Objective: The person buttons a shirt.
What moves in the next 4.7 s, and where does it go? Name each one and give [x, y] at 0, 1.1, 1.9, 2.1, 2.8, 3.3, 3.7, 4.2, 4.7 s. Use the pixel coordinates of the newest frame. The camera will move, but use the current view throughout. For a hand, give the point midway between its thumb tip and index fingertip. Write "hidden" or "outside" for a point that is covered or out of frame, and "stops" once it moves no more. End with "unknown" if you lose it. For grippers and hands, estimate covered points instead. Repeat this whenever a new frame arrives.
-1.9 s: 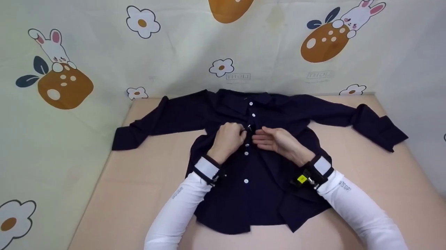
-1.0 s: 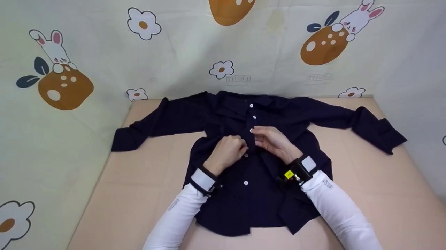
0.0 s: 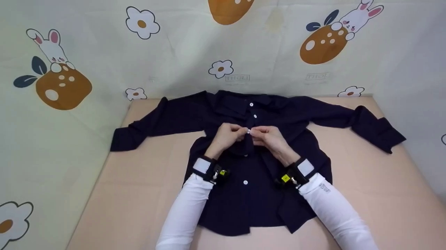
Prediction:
right hand: [246, 133] [255, 153] [257, 142] [257, 139] [257, 130] [254, 131] [253, 132] [251, 134] [250, 135]

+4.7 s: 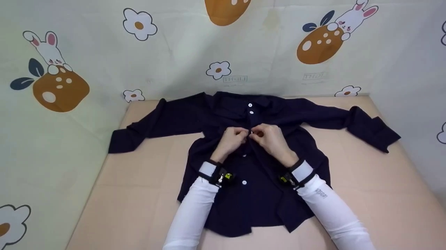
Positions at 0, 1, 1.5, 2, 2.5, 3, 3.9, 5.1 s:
left hand: [246, 135] [245, 133] [245, 132] [240, 130] [251, 155] [253, 154] [243, 161] [222, 144]
right hand: [248, 135] [247, 135] [249, 134] [252, 133] [246, 130] [243, 125] [257, 125] [243, 147]

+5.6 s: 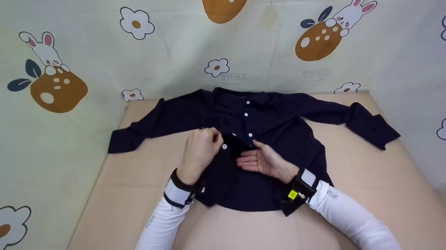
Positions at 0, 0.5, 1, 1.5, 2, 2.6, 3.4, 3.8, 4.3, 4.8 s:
left hand: [217, 139] [231, 180] [240, 194] [246, 186] [242, 148] [244, 150] [244, 150] [244, 151] [244, 149] [238, 148]
right hand: [245, 150] [250, 131] [247, 138] [247, 148] [250, 146] [253, 141] [262, 147] [262, 139] [261, 141] [256, 166]

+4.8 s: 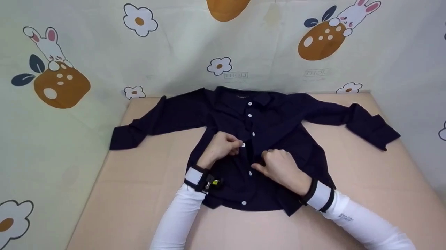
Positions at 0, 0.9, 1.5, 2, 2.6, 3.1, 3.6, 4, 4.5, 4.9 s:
left hand: [239, 147] [240, 147] [247, 147] stops
right hand: [257, 165] [262, 148] [257, 148] [252, 147] stops

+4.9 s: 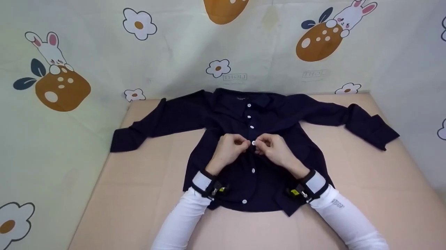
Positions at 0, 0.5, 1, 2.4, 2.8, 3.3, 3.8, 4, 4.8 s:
left hand: [247, 145] [246, 146] [244, 156] [250, 178] [242, 168] [240, 158] [251, 171] [252, 169] [242, 154]
right hand: [252, 146] [256, 145] [252, 148] [261, 139] [262, 146] [250, 158] [248, 152] stops

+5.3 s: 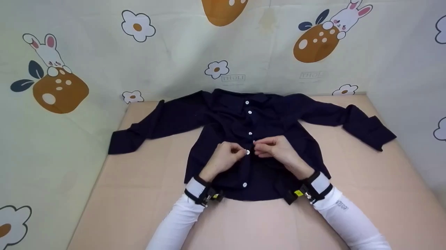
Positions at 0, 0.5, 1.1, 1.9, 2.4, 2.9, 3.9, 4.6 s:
right hand: [253, 148] [268, 167] [262, 154] [253, 153] [252, 151] [248, 153] [253, 150] [251, 154]

